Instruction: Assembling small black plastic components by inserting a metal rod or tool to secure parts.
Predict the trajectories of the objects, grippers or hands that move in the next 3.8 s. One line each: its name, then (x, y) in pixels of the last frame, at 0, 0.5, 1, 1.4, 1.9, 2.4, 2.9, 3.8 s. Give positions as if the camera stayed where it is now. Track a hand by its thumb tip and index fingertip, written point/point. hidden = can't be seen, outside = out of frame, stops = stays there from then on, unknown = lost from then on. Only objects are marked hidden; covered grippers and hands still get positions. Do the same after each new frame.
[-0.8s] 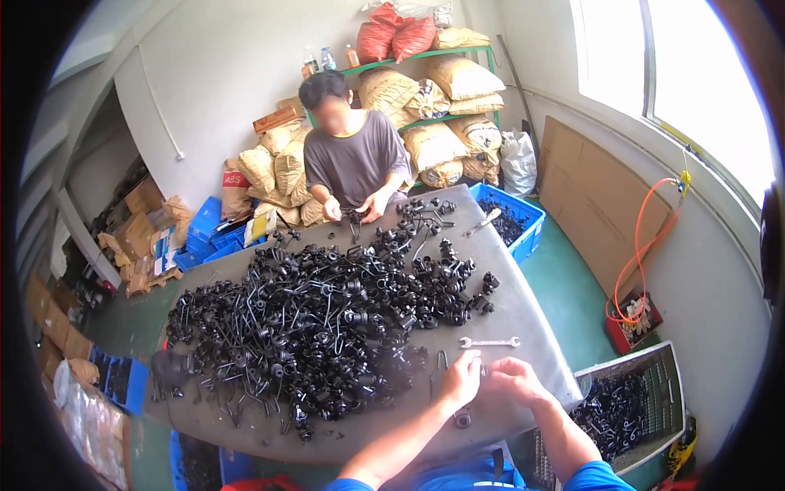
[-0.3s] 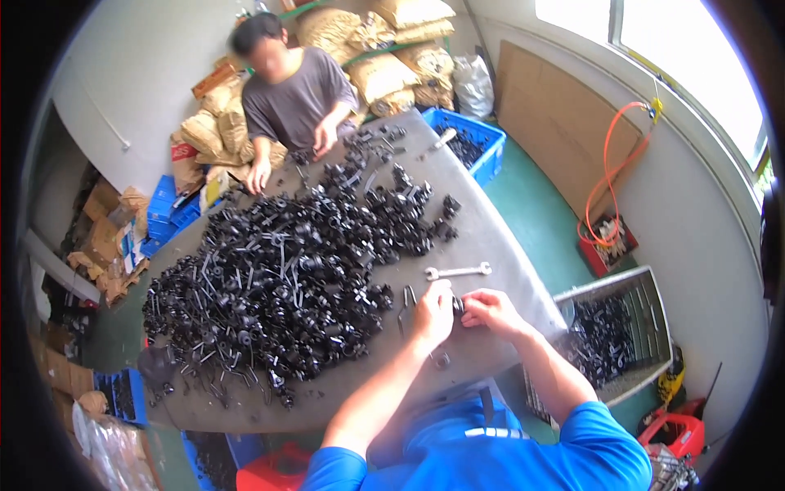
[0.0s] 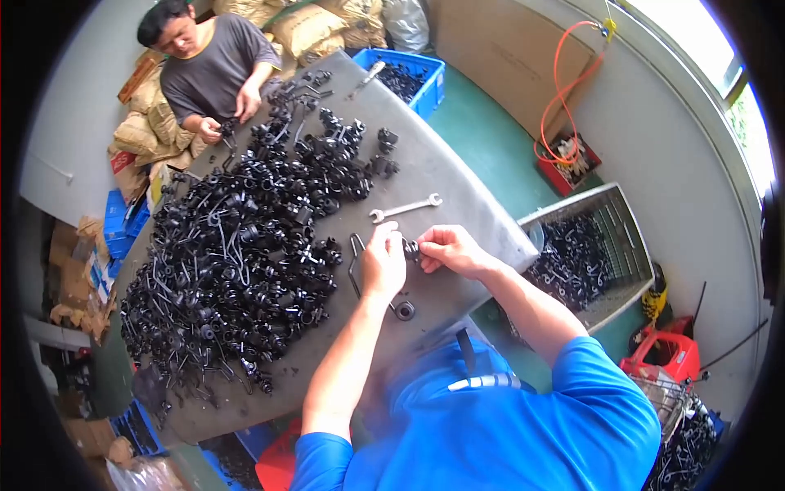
black clamp with bolt: (411, 250) (422, 256) (405, 280) (384, 288) (382, 275) stops
bent wire frame with two round ends: (359, 268) (359, 268) (359, 268) (359, 268) (359, 268) (369, 285) (376, 279) (374, 278)
small black nut: hidden hidden hidden hidden hidden (428, 254) (417, 260) (383, 277)
left hand: (394, 233)/(394, 225) (406, 238)/(395, 218) (375, 300)/(361, 287) (377, 296)/(374, 278) (366, 277)/(363, 268) (362, 273)/(373, 267) (377, 276)/(367, 260) (387, 280)/(366, 264)
right hand: (421, 249)/(417, 248) (426, 256)/(419, 226) (414, 290)/(404, 266) (387, 298)/(381, 280) (379, 290)/(370, 270) (381, 293)/(366, 274) (427, 261)/(427, 245) (397, 279)/(395, 271)

